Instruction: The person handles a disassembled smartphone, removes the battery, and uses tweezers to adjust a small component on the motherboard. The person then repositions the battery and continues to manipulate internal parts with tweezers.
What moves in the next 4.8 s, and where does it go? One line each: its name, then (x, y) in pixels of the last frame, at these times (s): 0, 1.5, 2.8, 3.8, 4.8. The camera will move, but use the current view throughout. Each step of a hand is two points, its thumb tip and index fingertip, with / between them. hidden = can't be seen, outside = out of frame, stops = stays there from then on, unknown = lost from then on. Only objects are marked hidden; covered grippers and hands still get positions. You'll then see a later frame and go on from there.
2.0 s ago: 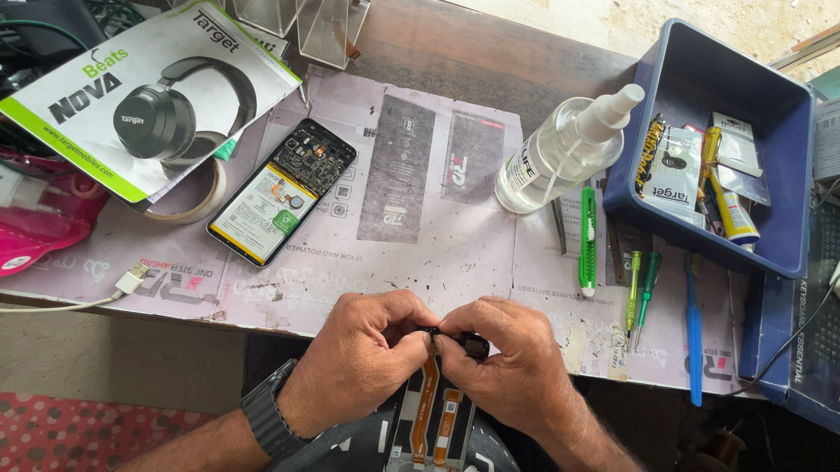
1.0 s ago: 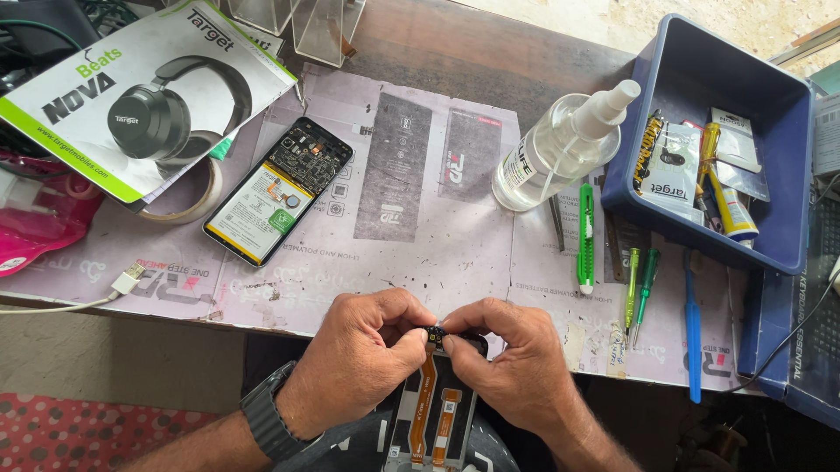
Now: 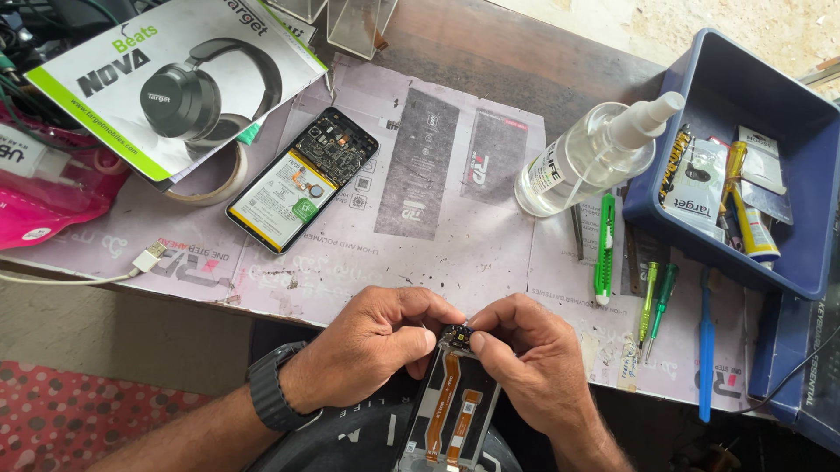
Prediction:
left hand: (427, 340)/(465, 330) (438, 349)/(463, 327) (452, 334)/(467, 335) (455, 340)/(465, 340) (449, 341)/(462, 342)

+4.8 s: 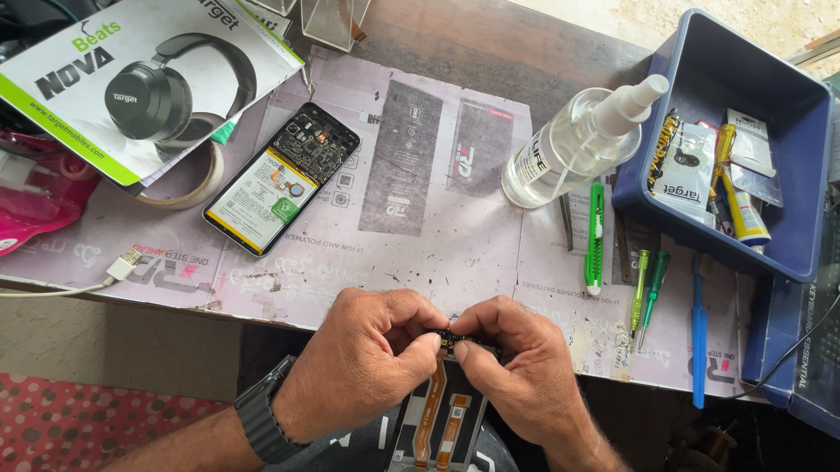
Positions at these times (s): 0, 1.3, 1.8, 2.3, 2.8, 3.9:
left hand: (433, 340)/(447, 340) (427, 334)/(435, 323) (430, 339)/(437, 338) (430, 347)/(437, 342) (429, 348)/(434, 342) (414, 340)/(430, 335)
right hand: (464, 351)/(457, 334) (462, 356)/(462, 333) (453, 349)/(456, 338) (448, 351)/(455, 340) (444, 351)/(455, 340) (460, 356)/(449, 326)

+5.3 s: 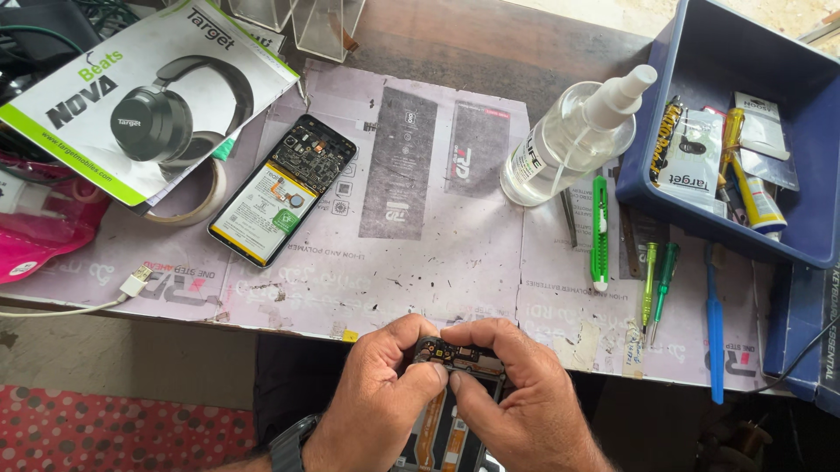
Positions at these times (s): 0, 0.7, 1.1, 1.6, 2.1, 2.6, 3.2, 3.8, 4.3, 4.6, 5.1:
phone frame with orange flex cables: (444, 426) (441, 422) (443, 419) (451, 411) (452, 407) (456, 408) (446, 377) (476, 304) (463, 300) (444, 275) (437, 270)
left hand: (437, 372)/(450, 371) (430, 357)/(452, 362) (432, 352)/(451, 358) (426, 346)/(443, 369) (426, 343)/(445, 360) (434, 342)/(445, 357) (429, 342)/(444, 301) (391, 309)/(420, 281) (398, 303)/(410, 254) (427, 291)/(429, 240) (424, 268)/(430, 237)
right hand: (455, 379)/(447, 342) (452, 371)/(441, 336) (455, 367)/(440, 334) (468, 345)/(458, 330) (473, 340)/(464, 328) (478, 333)/(469, 327) (498, 329)/(479, 284) (544, 304)/(541, 256) (531, 310)/(521, 271) (478, 322)/(494, 293) (477, 319)/(480, 292)

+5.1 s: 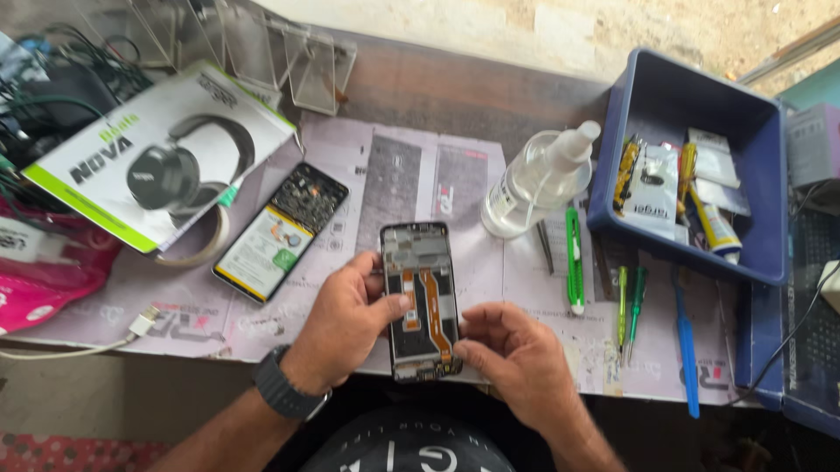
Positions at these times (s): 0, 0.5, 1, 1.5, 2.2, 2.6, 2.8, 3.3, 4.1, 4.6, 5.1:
phone motherboard: (311, 195) (311, 195) (311, 195) (311, 195) (311, 195) (311, 195) (303, 203) (298, 195) (350, 220) (333, 208) (289, 203)
left hand: (407, 300)/(412, 270) (412, 290)/(412, 275) (415, 274)/(395, 262) (417, 278)/(395, 267) (336, 288)/(309, 262) (271, 301)/(228, 261) (269, 299)/(232, 264) (274, 288)/(238, 255) (289, 276)/(257, 238) (276, 272)/(256, 256) (267, 264)/(261, 268)
right hand: (461, 346)/(462, 320) (463, 333)/(469, 314) (456, 323)/(464, 305) (449, 321)/(459, 305) (424, 293)/(438, 285) (316, 234)/(341, 200) (298, 231)/(336, 198) (313, 203)/(332, 199) (381, 225)/(394, 213) (382, 212)/(395, 200) (314, 229)/(317, 219)

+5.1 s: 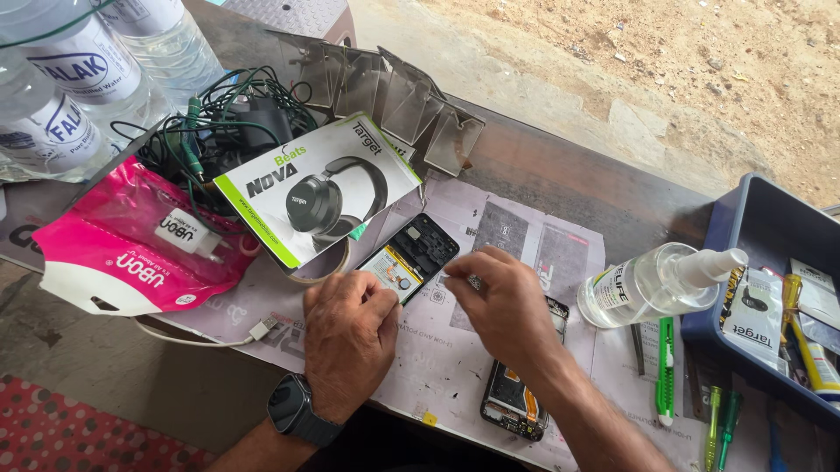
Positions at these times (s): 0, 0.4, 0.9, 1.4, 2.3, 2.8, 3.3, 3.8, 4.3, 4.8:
white and yellow phone battery: (386, 278) (386, 278) (379, 281) (365, 289) (457, 230) (423, 344) stops
small round sensor with orange flex cable: (398, 277) (424, 289) (458, 304) (458, 302) (457, 299) (457, 299) (457, 299) hidden hidden hidden
small black plastic phone part: (420, 243) (420, 243) (420, 243) (420, 243) (420, 243) (420, 243) (420, 243) (424, 235) (465, 275) (549, 357)
left hand: (398, 306)/(391, 308) (394, 311)/(391, 303) (395, 309)/(388, 308) (384, 300)/(367, 284) (348, 278)/(340, 250) (378, 298)/(373, 273) (389, 303)/(384, 278) (391, 303)/(386, 279) (427, 312)/(422, 281) (527, 368)/(537, 361)
right hand: (447, 283)/(447, 274) (394, 279)/(383, 266) (455, 303)/(459, 293) (396, 280)/(385, 268) (500, 231)/(491, 224) (462, 353)/(453, 344) (446, 257)/(436, 252) (426, 250)/(431, 242) (475, 280)/(471, 278) (568, 393)/(583, 346)

